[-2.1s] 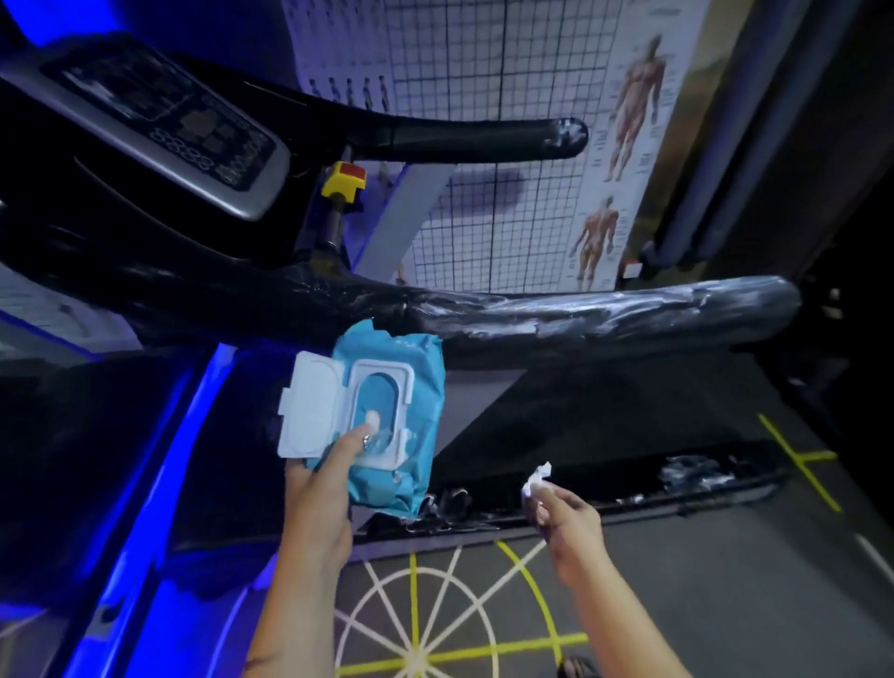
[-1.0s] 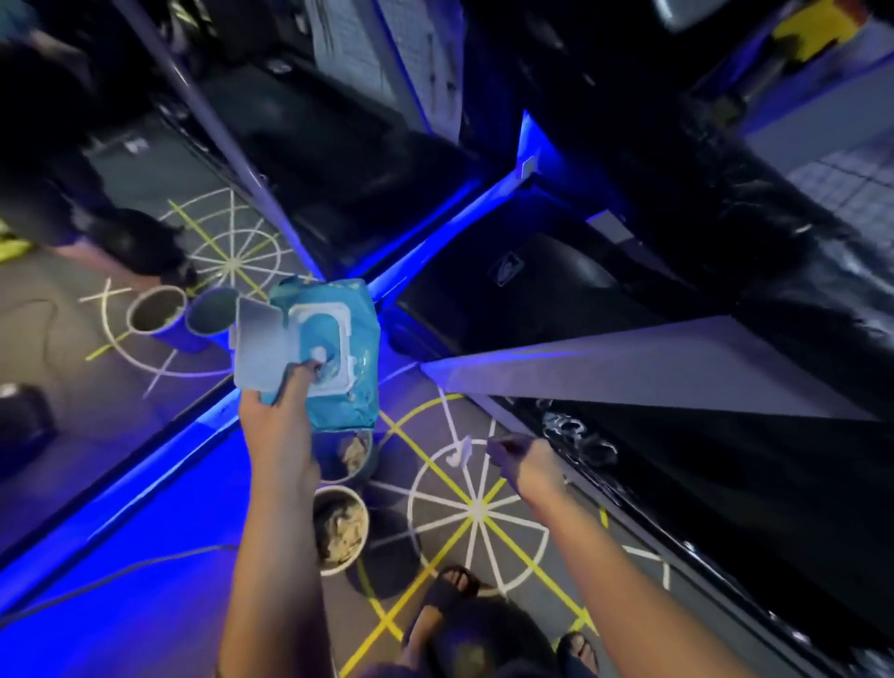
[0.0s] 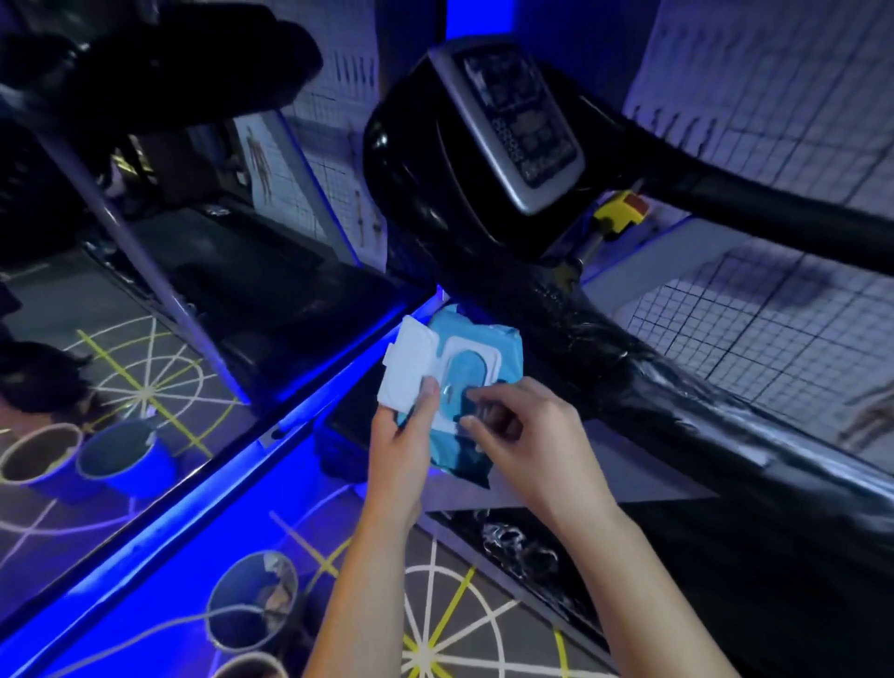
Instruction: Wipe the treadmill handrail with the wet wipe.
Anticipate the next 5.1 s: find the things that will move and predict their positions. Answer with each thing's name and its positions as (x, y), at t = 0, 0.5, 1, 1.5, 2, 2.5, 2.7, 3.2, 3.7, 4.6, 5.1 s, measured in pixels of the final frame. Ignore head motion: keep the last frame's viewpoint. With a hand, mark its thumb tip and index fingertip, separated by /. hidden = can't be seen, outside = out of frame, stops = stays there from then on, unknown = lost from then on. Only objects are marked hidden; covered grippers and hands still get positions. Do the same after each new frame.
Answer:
teal wet wipe pack: (467, 384) (451, 365) (455, 371) (450, 387) (396, 384) (393, 360) (400, 356) (369, 331) (339, 333) (305, 377) (300, 348)
white wet wipe: hidden hidden hidden hidden (541, 378) (573, 309) (562, 319) (440, 229) (397, 204) (388, 220) (474, 330)
left hand: (429, 379)/(421, 361) (423, 372)/(415, 350) (426, 382)/(419, 360) (437, 386)/(430, 366) (369, 375)/(357, 362) (363, 354)/(352, 342) (369, 350)/(361, 339) (337, 320)/(327, 318) (308, 332)/(293, 325) (272, 373)/(264, 368) (264, 342)/(262, 338)
right hand: (467, 419)/(468, 396) (448, 382)/(461, 389) (462, 394)/(453, 392) (457, 408)/(458, 406) (541, 365)/(535, 370) (586, 283)/(562, 286) (572, 292)/(559, 300) (466, 243)/(442, 228) (419, 216)/(403, 220) (411, 221)/(393, 234) (483, 301)/(469, 328)

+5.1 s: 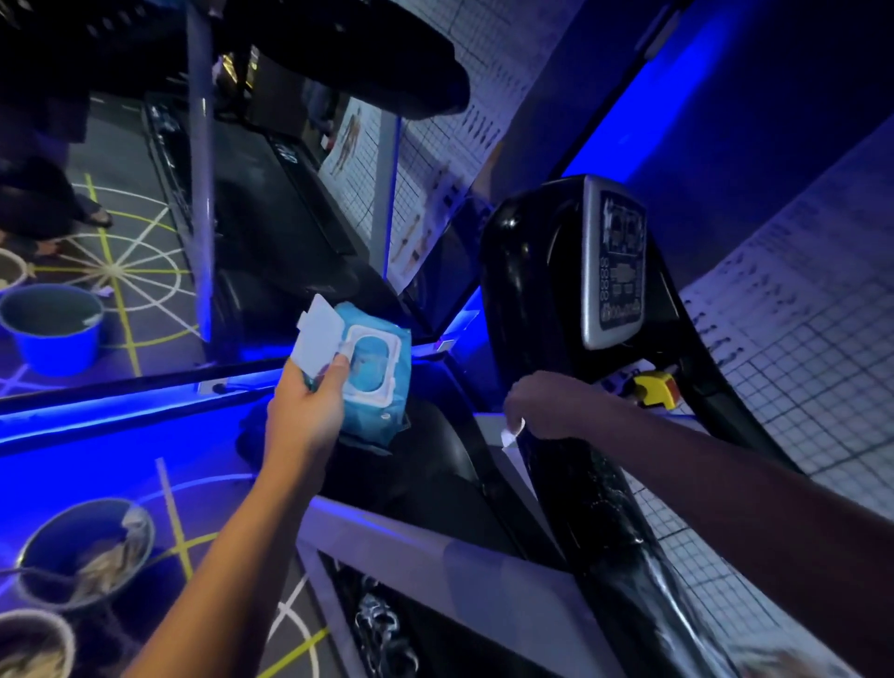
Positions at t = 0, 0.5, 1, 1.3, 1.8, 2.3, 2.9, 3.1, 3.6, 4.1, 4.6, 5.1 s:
teal wet wipe pack: (369, 372) (379, 386) (410, 423) (401, 421) (423, 434) (434, 428) (429, 433) (422, 433) (433, 403) (516, 327) (615, 298) (605, 301)
white wet wipe: (511, 435) (488, 401) (533, 497) (508, 425) (519, 462) (572, 486) (513, 399) (527, 459) (574, 429) (598, 437) (647, 393) (600, 417)
left hand: (346, 352)/(335, 339) (359, 368)/(347, 353) (390, 400)/(382, 399) (383, 399)/(374, 395) (402, 412)/(390, 399) (414, 404)/(397, 392) (415, 409)/(394, 396) (410, 405)/(390, 394) (414, 398)/(391, 385) (509, 321)/(475, 302) (614, 298)/(600, 263) (603, 292)/(589, 264)
right hand: (536, 415)/(506, 429) (515, 400)/(487, 403) (549, 495)/(524, 504) (517, 438)/(529, 456) (521, 465)/(515, 474) (578, 486)/(553, 498) (498, 443)/(489, 431) (527, 487)/(529, 477) (612, 433)/(570, 423) (631, 469)/(597, 442) (661, 412)/(647, 393) (619, 448)/(601, 418)

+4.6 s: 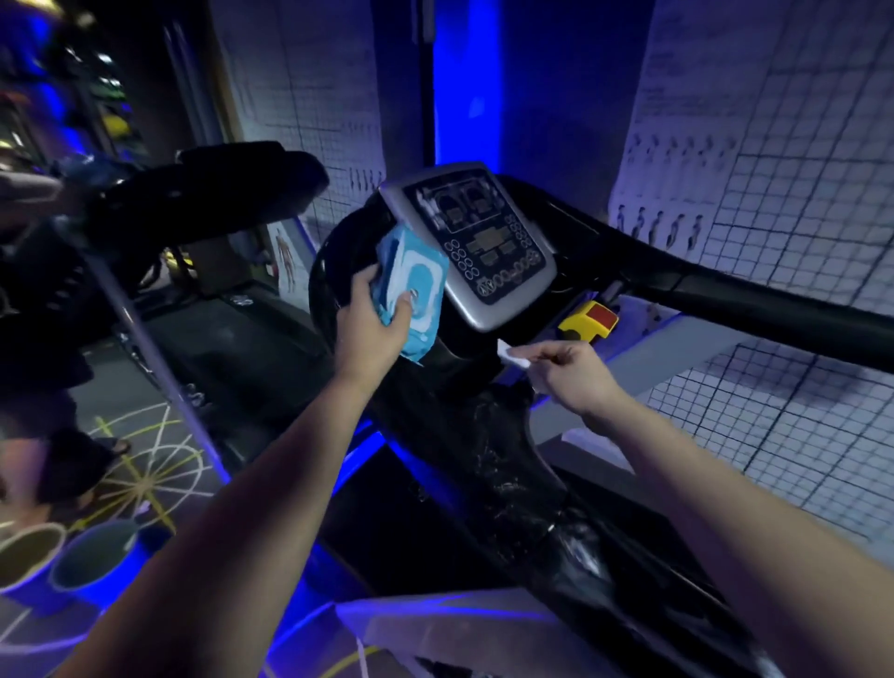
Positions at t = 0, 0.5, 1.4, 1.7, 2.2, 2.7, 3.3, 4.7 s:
teal wet wipe pack: (413, 291) (421, 294) (426, 302) (427, 302) (424, 300) (427, 303) (436, 314) (455, 321)
white wet wipe: (511, 355) (483, 406) (473, 428) (462, 372) (476, 420) (466, 419) (479, 424) (509, 458)
left hand: (406, 293)/(379, 269) (405, 290)/(384, 272) (409, 295)/(388, 275) (413, 299)/(390, 276) (413, 298)/(395, 276) (421, 303)/(405, 282) (426, 308)/(413, 285) (447, 321)/(434, 303)
right hand: (538, 365)/(509, 356) (523, 424)/(480, 408) (506, 430)/(474, 428) (488, 378)/(462, 368) (498, 409)/(482, 415) (508, 425)/(466, 422) (509, 445)/(474, 422) (537, 455)/(506, 443)

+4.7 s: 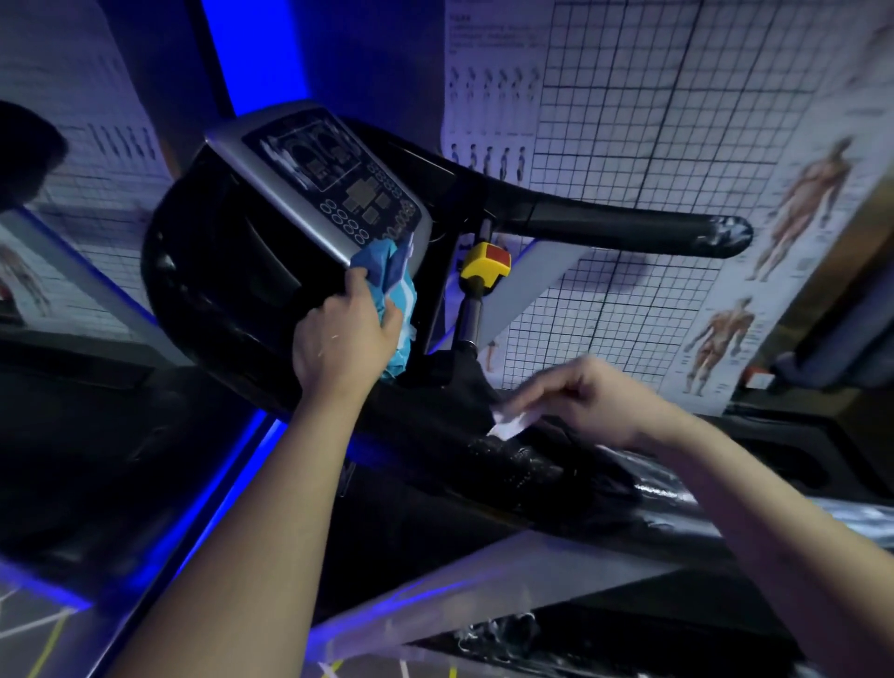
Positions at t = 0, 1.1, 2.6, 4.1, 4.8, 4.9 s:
teal wet wipe pack: (391, 294) (384, 292) (388, 293) (400, 294) (432, 305) (433, 305)
white wet wipe: (511, 422) (468, 317) (470, 415) (501, 464) (458, 468) (435, 443)
left hand: (385, 297)/(356, 279) (385, 292)/(356, 273) (384, 292)/(360, 272) (392, 295)/(368, 265) (409, 331)/(402, 272) (407, 329)/(402, 272)
right hand: (535, 408)/(506, 409) (479, 316)/(485, 327) (508, 431)/(471, 412) (547, 522)/(505, 475) (483, 482)/(476, 454) (441, 462)/(439, 435)

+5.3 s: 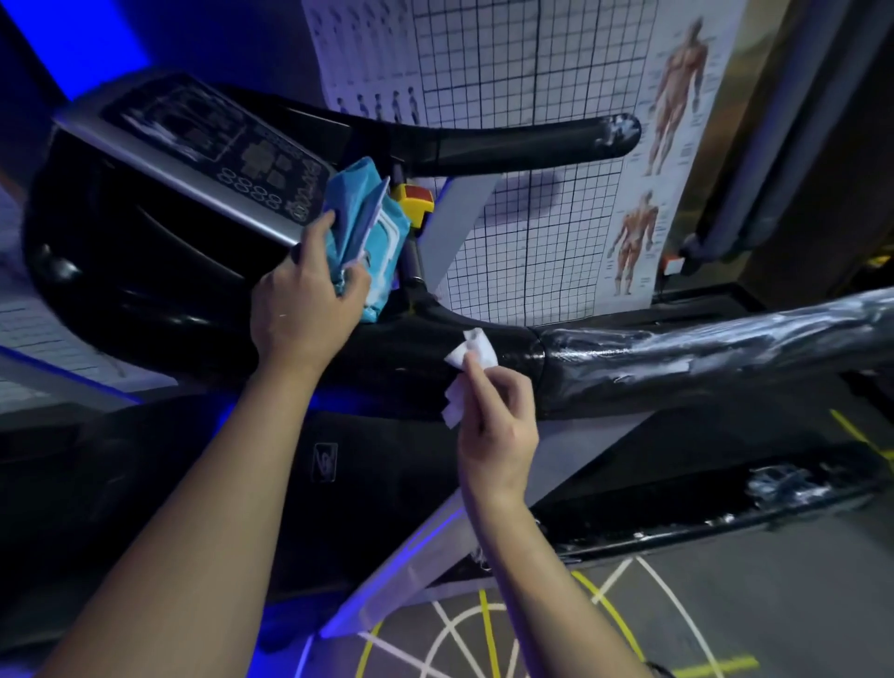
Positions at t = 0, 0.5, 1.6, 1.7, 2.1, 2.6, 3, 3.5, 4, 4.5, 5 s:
white wet wipe: (467, 366) (471, 364) (526, 397) (537, 395) (422, 409) (522, 420) (551, 410) (531, 412) (438, 362) (548, 368) (478, 364)
right hand: (478, 382)/(477, 352) (484, 389)/(483, 358) (529, 410)/(534, 404) (542, 407)/(547, 403) (423, 431)/(424, 425) (525, 424)/(529, 427) (556, 408)/(560, 415) (529, 423)/(531, 422) (458, 358)/(453, 351) (568, 371)/(561, 367) (493, 366)/(489, 358)

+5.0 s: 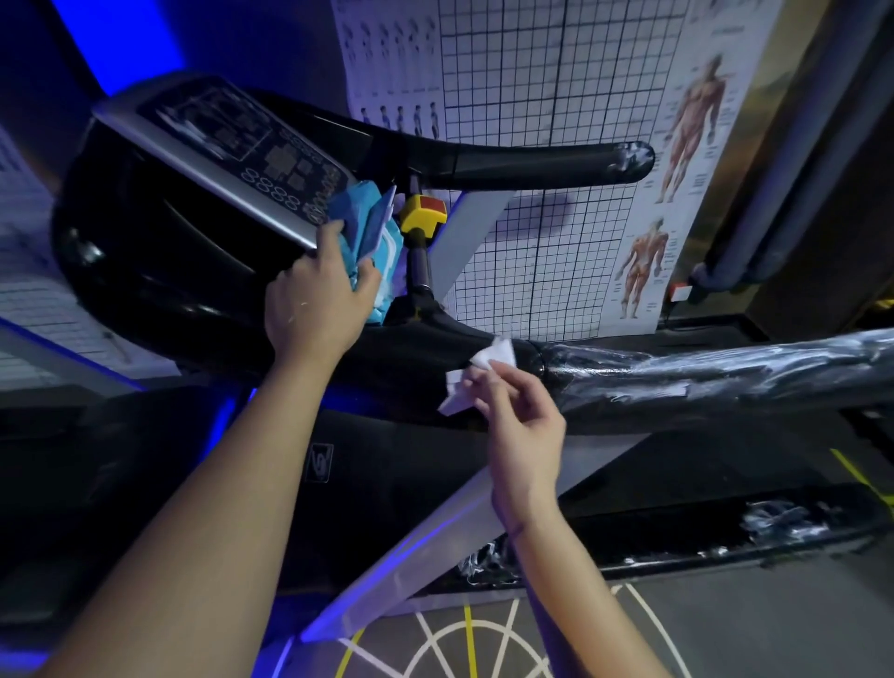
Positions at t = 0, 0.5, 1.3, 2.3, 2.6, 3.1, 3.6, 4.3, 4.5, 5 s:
teal wet wipe pack: (369, 247) (365, 248) (366, 251) (364, 248) (366, 249) (372, 245) (370, 248) (488, 234) (472, 237) (456, 244)
white wet wipe: (478, 373) (504, 361) (563, 390) (433, 345) (502, 356) (480, 337) (523, 394) (547, 345) (542, 344) (587, 360)
left hand: (363, 255)/(336, 222) (362, 255)/(333, 223) (361, 257)/(333, 229) (359, 256)/(330, 225) (360, 256)/(332, 226) (363, 260)/(336, 223) (360, 256)/(329, 224) (478, 289)/(458, 230) (461, 272)/(438, 222) (442, 260)/(413, 226)
right hand: (492, 376)/(489, 367) (535, 370)/(524, 354) (594, 404)/(581, 388) (447, 321)/(430, 332) (529, 328)/(511, 337) (517, 321)/(488, 344) (556, 385)/(518, 408) (557, 318)/(549, 320) (552, 347)/(532, 336) (618, 378)/(574, 330)

